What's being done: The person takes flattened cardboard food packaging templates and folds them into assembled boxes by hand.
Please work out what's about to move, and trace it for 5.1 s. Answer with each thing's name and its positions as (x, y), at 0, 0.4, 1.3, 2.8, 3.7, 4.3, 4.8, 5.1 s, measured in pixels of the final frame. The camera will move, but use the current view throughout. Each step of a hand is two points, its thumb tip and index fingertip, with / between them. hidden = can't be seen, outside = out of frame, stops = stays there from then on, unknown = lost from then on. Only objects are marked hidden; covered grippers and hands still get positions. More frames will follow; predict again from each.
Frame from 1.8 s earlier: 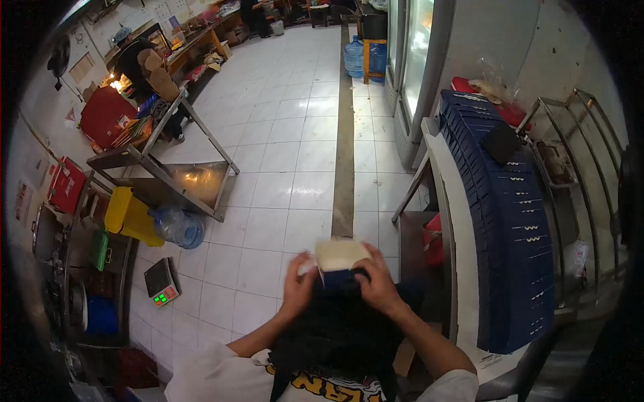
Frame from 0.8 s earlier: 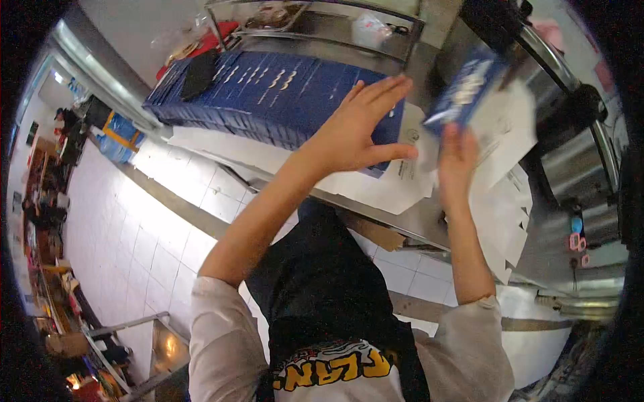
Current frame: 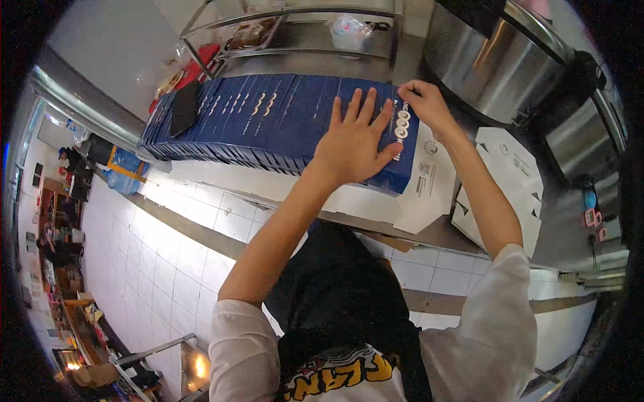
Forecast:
blue and white folded cardboard box: (411, 149) (411, 141) (426, 122) (402, 144) (408, 145) stops
blue and white cardboard box template: (508, 186) (508, 186) (508, 186) (508, 186) (508, 186) (431, 204) (192, 242) (78, 249)
right hand: (401, 89)/(401, 89) (402, 87)/(395, 88) (396, 106)/(388, 99) (389, 174)/(382, 188) (481, 244)/(482, 210) unknown

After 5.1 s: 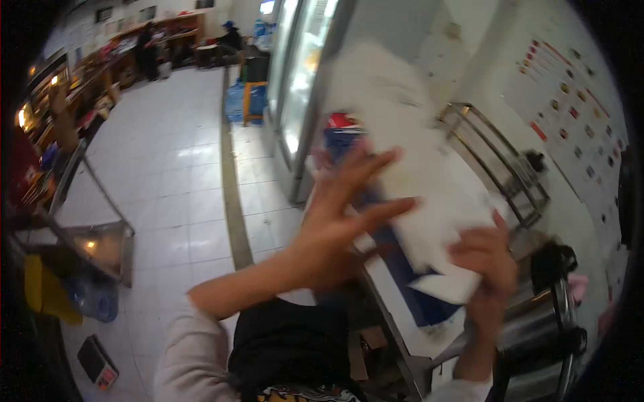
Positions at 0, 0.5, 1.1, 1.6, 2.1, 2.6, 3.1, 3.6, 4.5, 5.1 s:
blue and white cardboard box template: (413, 186) (279, 263) (282, 307) (280, 312) (284, 310) (290, 259) (290, 287) (291, 281) (289, 266) (293, 254)
left hand: (378, 242)/(413, 200) (255, 279)/(256, 281) (286, 302)/(287, 305) (288, 303)/(289, 303) (288, 306)/(290, 305) (269, 275)/(265, 261) (274, 296)/(270, 282) (276, 291)/(274, 277) (269, 281)/(258, 277) (262, 288)/(266, 292)
right hand: (460, 269)/(457, 260) (305, 266)/(304, 266) (293, 291)/(295, 286) (290, 295)/(293, 291) (292, 296)/(291, 292) (305, 274)/(307, 272) (295, 296)/(295, 290) (298, 293)/(299, 288) (297, 295)/(297, 291) (330, 257)/(328, 251)

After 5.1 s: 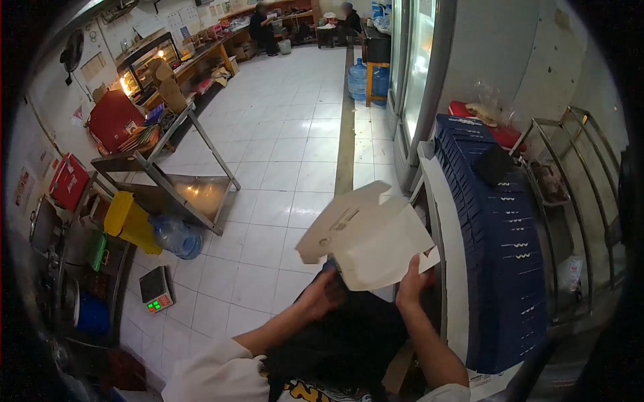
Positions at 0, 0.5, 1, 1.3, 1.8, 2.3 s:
blue and white cardboard box template: (370, 241) (338, 276) (323, 267) (324, 265) (324, 258) (322, 265)
left hand: (330, 267)/(336, 272) (347, 258)/(350, 263) (345, 264)/(352, 265) (346, 259)/(353, 263) (342, 254)/(349, 259) (346, 261)/(355, 267)
right hand: (411, 256)/(413, 249) (382, 269)/(374, 262) (357, 284)/(376, 253) (356, 282)/(366, 258) (360, 283)/(358, 268) (359, 282)/(361, 264)

